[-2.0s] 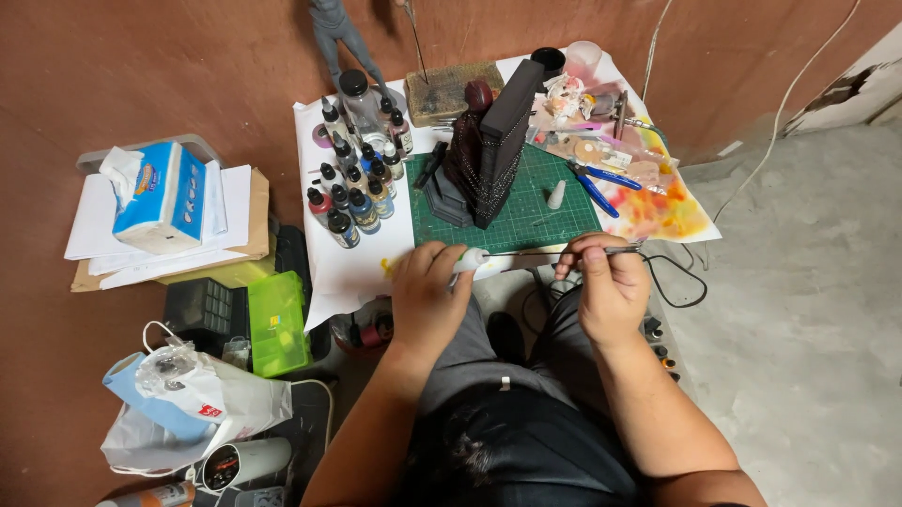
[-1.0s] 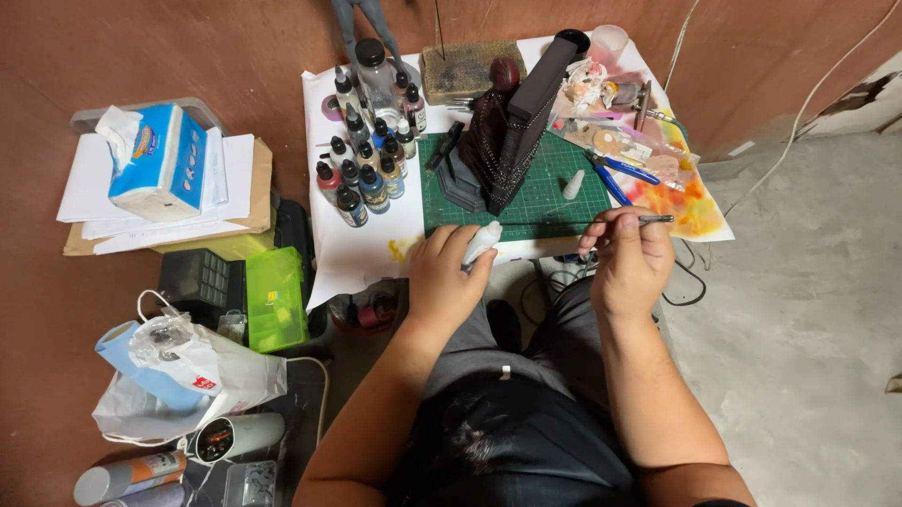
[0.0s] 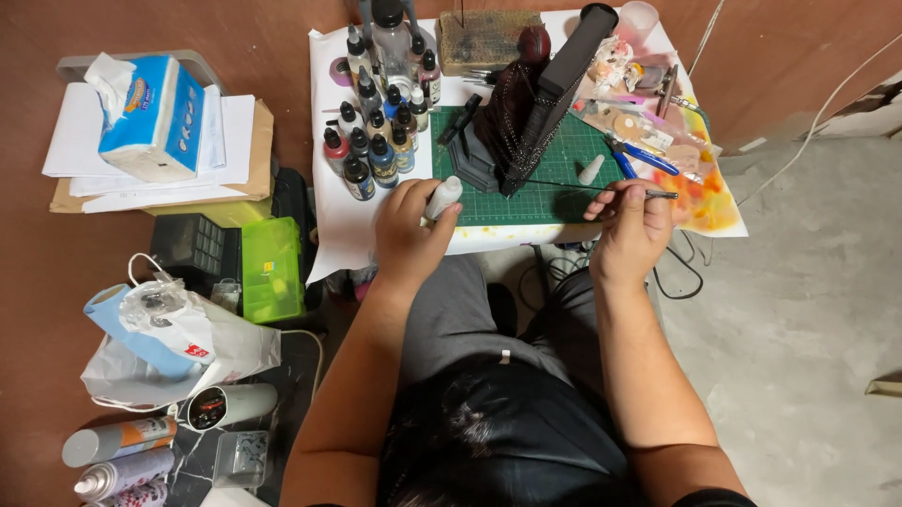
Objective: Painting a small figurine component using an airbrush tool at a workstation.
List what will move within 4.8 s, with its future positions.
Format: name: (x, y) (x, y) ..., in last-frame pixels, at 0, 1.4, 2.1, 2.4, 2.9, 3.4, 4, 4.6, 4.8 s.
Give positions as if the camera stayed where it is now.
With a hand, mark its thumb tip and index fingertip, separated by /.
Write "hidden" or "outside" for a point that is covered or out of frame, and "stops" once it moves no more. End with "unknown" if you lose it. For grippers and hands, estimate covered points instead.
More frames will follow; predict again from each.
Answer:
small white glue bottle: (443, 199) (443, 199) (444, 202) (454, 201) (473, 184) (475, 179) (473, 183) stops
left hand: (454, 206)/(440, 187) (455, 208)/(441, 188) (457, 207)/(442, 190) (467, 211)/(455, 186) (480, 200)/(471, 172) (480, 194)/(473, 169) (482, 195)/(473, 167) (484, 197)/(475, 169) (484, 199)/(480, 172)

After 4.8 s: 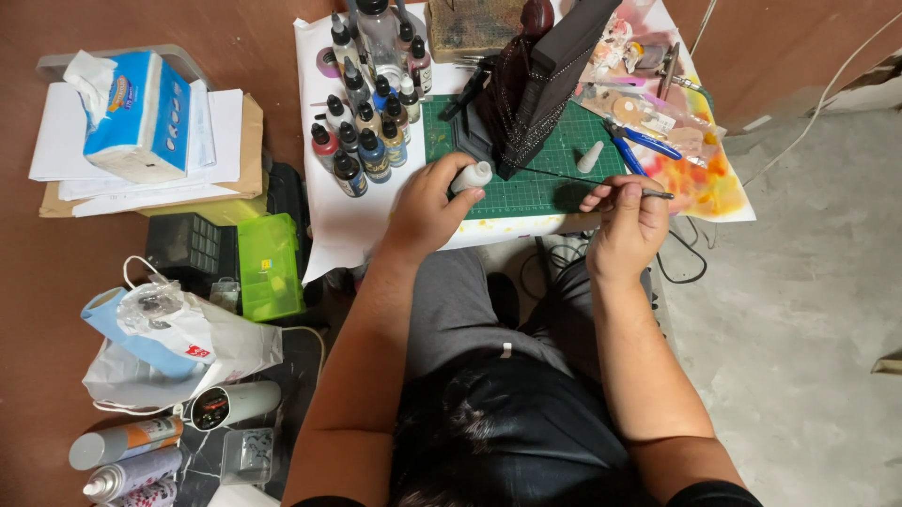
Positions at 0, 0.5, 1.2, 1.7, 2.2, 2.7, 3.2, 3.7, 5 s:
thin metal needle tool: (596, 182) (560, 189) (588, 183) (603, 175) (612, 166) stops
right hand: (636, 184)/(621, 180) (580, 187)/(567, 188) (626, 180)/(607, 178) (643, 177)/(625, 174) (654, 170)/(634, 166) (657, 168)/(637, 163) (652, 171)/(632, 167) stops

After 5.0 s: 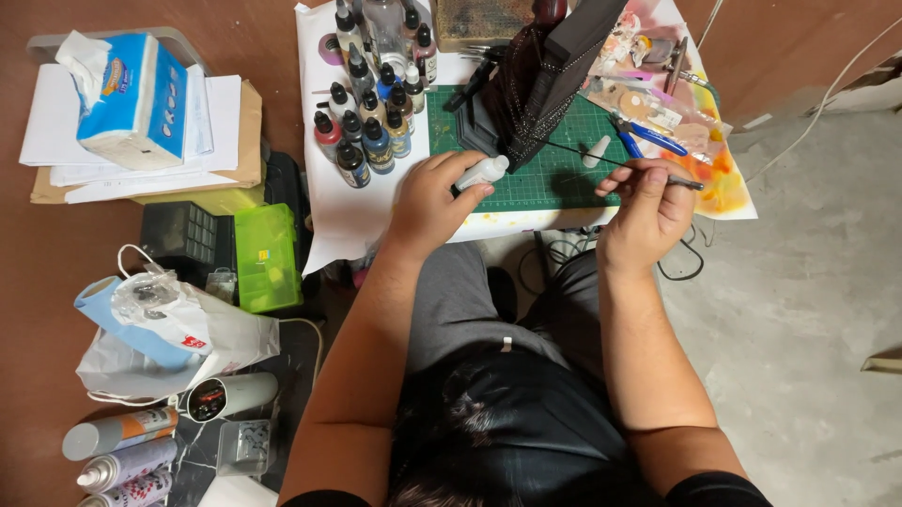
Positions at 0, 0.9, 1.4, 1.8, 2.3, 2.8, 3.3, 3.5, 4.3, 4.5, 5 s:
thin metal needle tool: (624, 165) (569, 175) (625, 164) (629, 153) stops
right hand: (663, 170)/(643, 166) (593, 170)/(573, 171) (661, 164)/(641, 162) (672, 155)/(650, 152) stops

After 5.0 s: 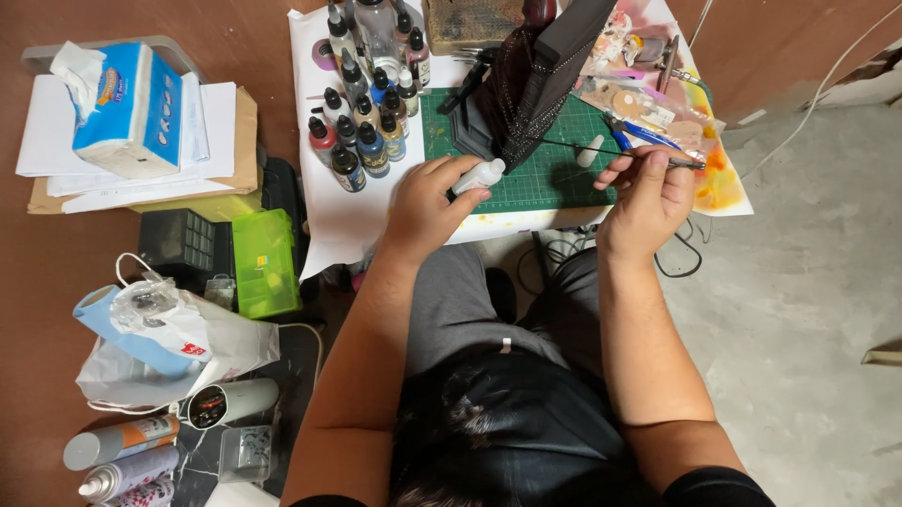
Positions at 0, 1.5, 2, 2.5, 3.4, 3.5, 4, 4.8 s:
thin metal needle tool: (623, 155) (561, 183) (589, 172) (617, 158) (618, 156) (619, 156) (615, 152) (618, 97)
right hand: (664, 157)/(644, 154) (585, 178)/(566, 176) (628, 170)/(609, 169) (657, 161)/(636, 159) (661, 158)/(640, 156) (662, 158)/(641, 156) (649, 146)/(629, 146) (641, 76)/(638, 113)

